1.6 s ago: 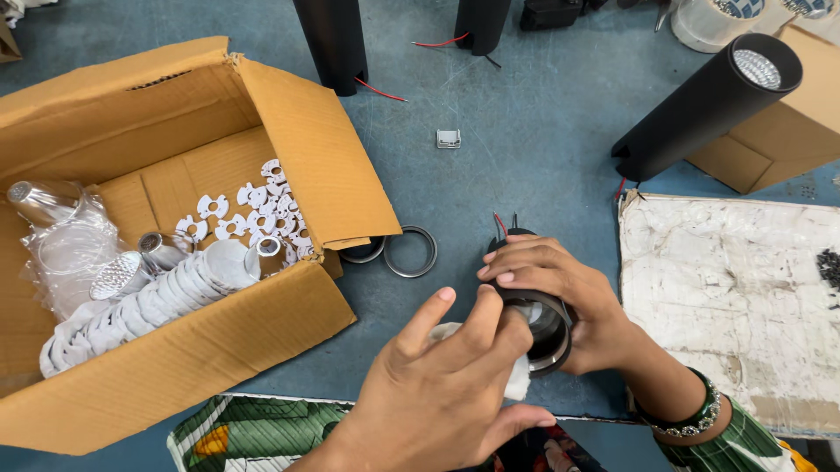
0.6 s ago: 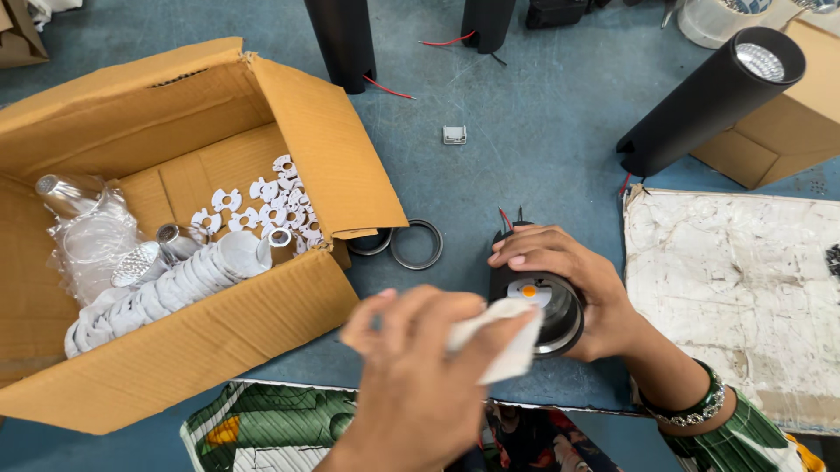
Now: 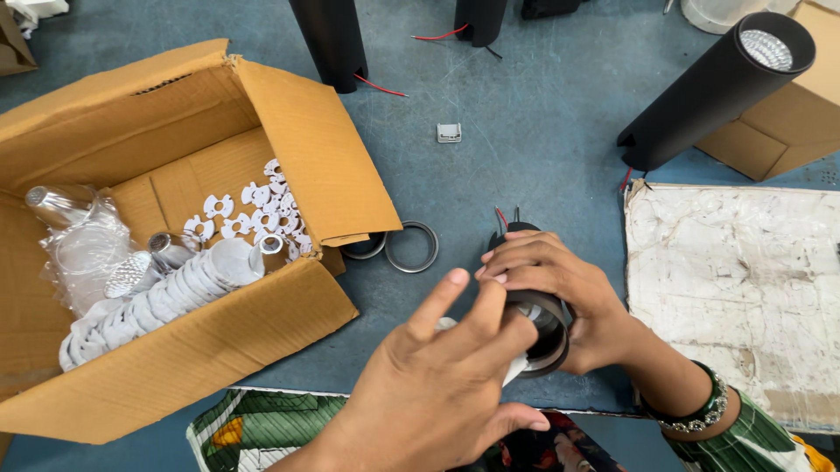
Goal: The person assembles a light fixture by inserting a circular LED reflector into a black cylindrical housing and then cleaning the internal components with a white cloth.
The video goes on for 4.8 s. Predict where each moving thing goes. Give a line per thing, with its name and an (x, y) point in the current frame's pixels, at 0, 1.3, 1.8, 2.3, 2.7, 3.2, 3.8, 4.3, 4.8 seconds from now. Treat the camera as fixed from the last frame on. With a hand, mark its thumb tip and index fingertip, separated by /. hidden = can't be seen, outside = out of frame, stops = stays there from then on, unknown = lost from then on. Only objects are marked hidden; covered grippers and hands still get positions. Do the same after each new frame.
black cylindrical light housing: (529, 308) (533, 298) (546, 301) (543, 300) (545, 304) (548, 299) (550, 305) (537, 308) (543, 312)
white cloth: (505, 364) (507, 338) (436, 273) (524, 374) (516, 341) (474, 277) (522, 390) (517, 348) (517, 379)
left hand: (541, 430)/(482, 349) (556, 412)/(504, 337) (502, 336)/(500, 318) (521, 374)/(524, 338) (518, 384)/(496, 339) (506, 335)/(509, 301) (499, 345)/(533, 309) (555, 390)/(512, 320) (494, 352)/(493, 323)
right hand: (511, 352)/(500, 280) (518, 347)/(505, 271) (527, 344)/(519, 266) (524, 349)/(515, 266) (523, 349)/(520, 264) (528, 342)/(522, 265) (526, 349)/(517, 268) (518, 355)/(505, 277) (526, 350)/(514, 278)

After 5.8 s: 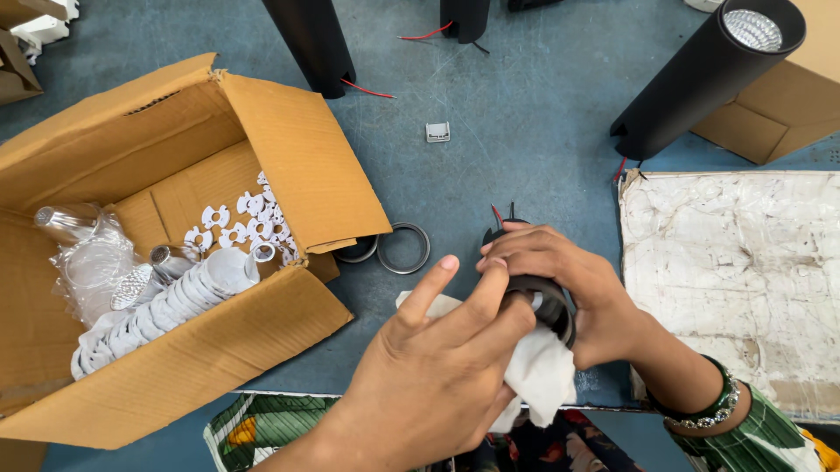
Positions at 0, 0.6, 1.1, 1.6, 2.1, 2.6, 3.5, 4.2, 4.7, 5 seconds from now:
black cylindrical light housing: (530, 296) (527, 298) (548, 288) (539, 312) (514, 294) (523, 280) (513, 299) (511, 309) (510, 310) (518, 310)
white cloth: (532, 371) (493, 380) (466, 306) (442, 296) stops
silver faceted reflector cup: (172, 262) (172, 262) (172, 262) (172, 262) (172, 262) (227, 277) (460, 340) (507, 311) (510, 310) (519, 309)
left hand: (506, 383)/(495, 338) (446, 362)/(463, 363) (452, 332)/(442, 288) (403, 310)/(395, 306) (109, 244)/(61, 218) (180, 259)/(167, 227) (464, 400)/(443, 345) (483, 390)/(494, 347) (499, 403)/(500, 359) (478, 375)/(485, 334)
right hand: (522, 354)/(500, 270) (512, 341)/(504, 257) (527, 337)/(534, 242) (535, 363)/(516, 263) (503, 340)/(503, 245) (507, 319)/(504, 234) (499, 352)/(491, 246) (525, 357)/(545, 325) (519, 359)/(546, 327) (521, 365)/(549, 340)

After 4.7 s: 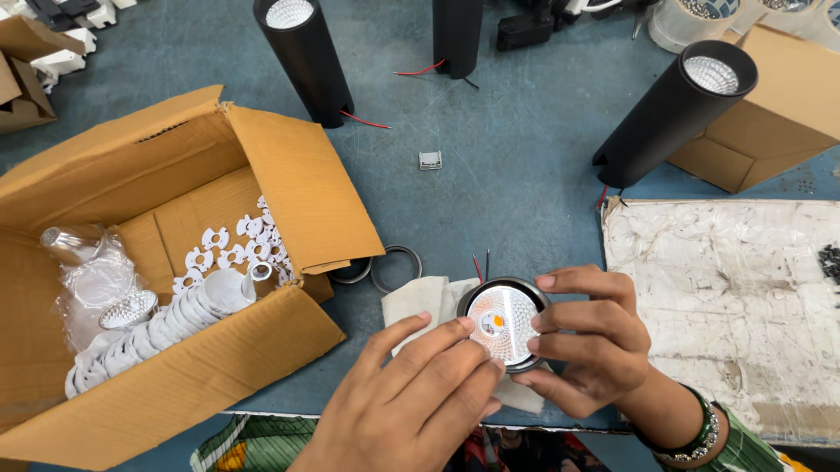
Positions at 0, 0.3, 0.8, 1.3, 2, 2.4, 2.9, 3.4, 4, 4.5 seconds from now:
silver faceted reflector cup: (503, 324) (511, 323) (509, 315) (508, 315) (516, 322) (518, 322) (524, 319) (522, 319) (529, 315) (522, 318)
left hand: (492, 411)/(493, 369) (473, 384)/(480, 345) (475, 372)/(480, 339) (474, 369)/(482, 340) (483, 380)/(490, 354) (489, 377)/(492, 351) (488, 364)/(498, 336) (440, 300)/(436, 260) (391, 275)/(396, 255) (394, 280)/(403, 242)
right hand: (511, 371)/(535, 340) (513, 377)/(538, 352) (510, 372)/(537, 342) (506, 369)/(537, 326) (512, 373)/(536, 325) (518, 375)/(535, 328) (520, 374)/(534, 341) (554, 393)/(597, 312) (507, 363)/(542, 332) (494, 363)/(541, 316)

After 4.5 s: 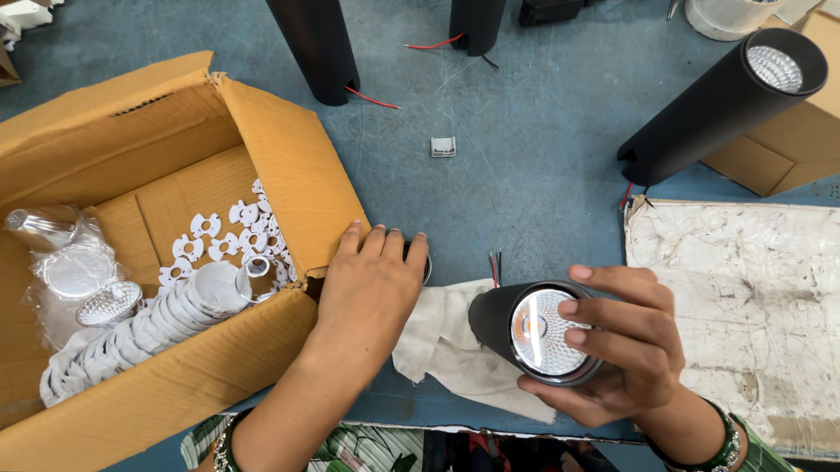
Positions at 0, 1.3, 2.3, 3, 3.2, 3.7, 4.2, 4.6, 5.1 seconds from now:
black cylindrical light housing: (538, 329) (538, 328) (531, 326) (530, 354) (535, 338) (538, 330) (533, 332) stops
silver faceted reflector cup: (551, 332) (548, 332) (542, 325) (527, 352) (534, 336) stops
black retaining ring: (408, 264) (436, 328) (422, 368) (544, 367) (482, 328) (484, 341) (560, 348) stops
left hand: (401, 274)/(413, 233) (438, 379)/(431, 286) (428, 417)/(420, 330) (531, 441)/(559, 301) (492, 399)/(464, 307) (494, 400)/(472, 279) (555, 423)/(587, 300) (563, 415)/(568, 296) (571, 429)/(562, 278)
right hand: (515, 377)/(575, 334) (507, 387)/(572, 314) (506, 368)/(584, 295) (505, 393)/(518, 285) (499, 386)/(513, 280) (499, 382)/(514, 275) (506, 377)/(507, 296) (506, 382)/(513, 289) (505, 378)/(517, 279)

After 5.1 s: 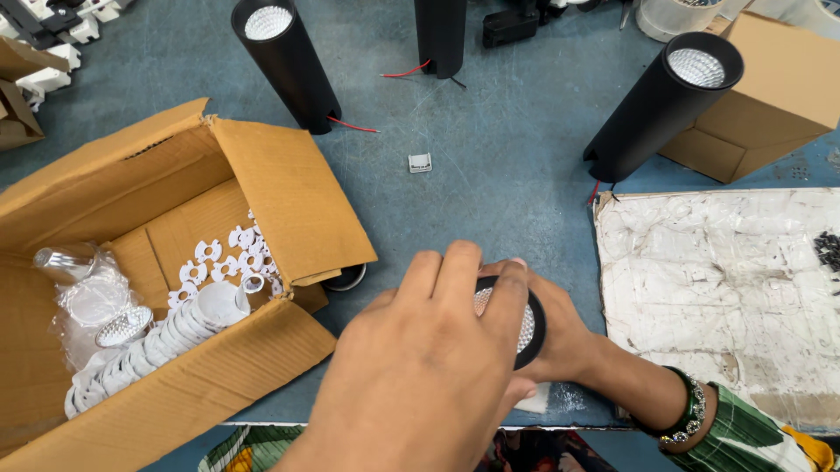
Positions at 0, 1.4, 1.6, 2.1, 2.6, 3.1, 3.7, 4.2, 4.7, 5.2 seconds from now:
black cylindrical light housing: (499, 324) (497, 320) (496, 323) (497, 320) (501, 320) (430, 331) (320, 459) outside (336, 460) outside
silver faceted reflector cup: (503, 323) (506, 318) (508, 322) (508, 318) (501, 300) (409, 338) outside (386, 469) (319, 453) outside
black retaining ring: (499, 324) (498, 322) (498, 324) (499, 321) (502, 320) (405, 338) outside (387, 470) (317, 454) outside
left hand: (524, 400)/(505, 267) (553, 386)/(475, 254) (540, 377)/(473, 284) (512, 383)/(486, 286) (478, 364)/(518, 320) (380, 419)/(400, 356) outside outside outside/(254, 436) outside
right hand: (483, 369)/(486, 276) (473, 353)/(484, 262) (477, 353)/(484, 268) (485, 373)/(492, 268) (478, 367)/(476, 290) (465, 347)/(438, 272) (383, 434)/(327, 378) (396, 431)/(379, 381) outside/(359, 390) outside/(367, 402)

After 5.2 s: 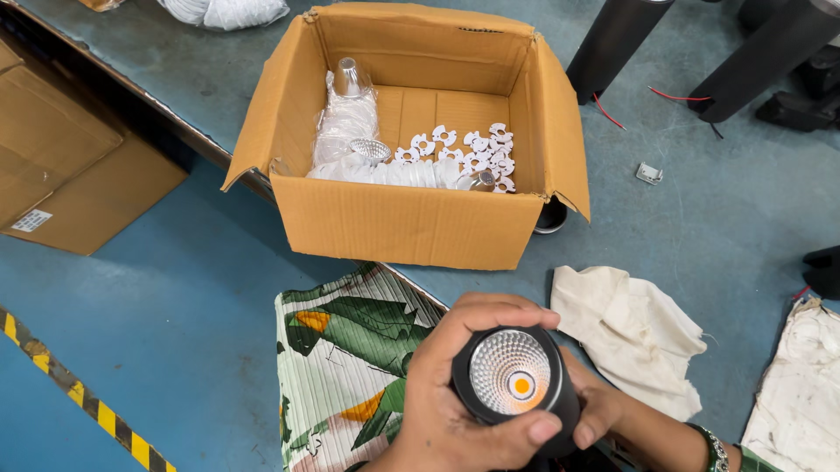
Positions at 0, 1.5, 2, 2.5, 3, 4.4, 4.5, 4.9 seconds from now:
black cylindrical light housing: (518, 387) (517, 371) (529, 378) (663, 341) (630, 333) (609, 342) stops
silver faceted reflector cup: (511, 371) (510, 362) (524, 367) (658, 346) (626, 329) (610, 345) (601, 327) (611, 345)
black retaining ring: (508, 372) (513, 363) (526, 367) (660, 340) (717, 302) (689, 314) (699, 309) (673, 318)
left hand: (550, 424)/(527, 321) (558, 395)/(534, 307) (571, 400)/(565, 328) (730, 422)/(787, 302) (681, 327)/(739, 285) (679, 360)/(679, 278) (682, 331)/(704, 297) (652, 368)/(655, 294)
right hand: (580, 436)/(500, 344) (563, 422)/(503, 346) (590, 415)/(512, 366) (609, 379)/(594, 295) (611, 378)/(602, 307) (596, 385)/(603, 294) (599, 385)/(602, 293) (596, 383)/(604, 301)

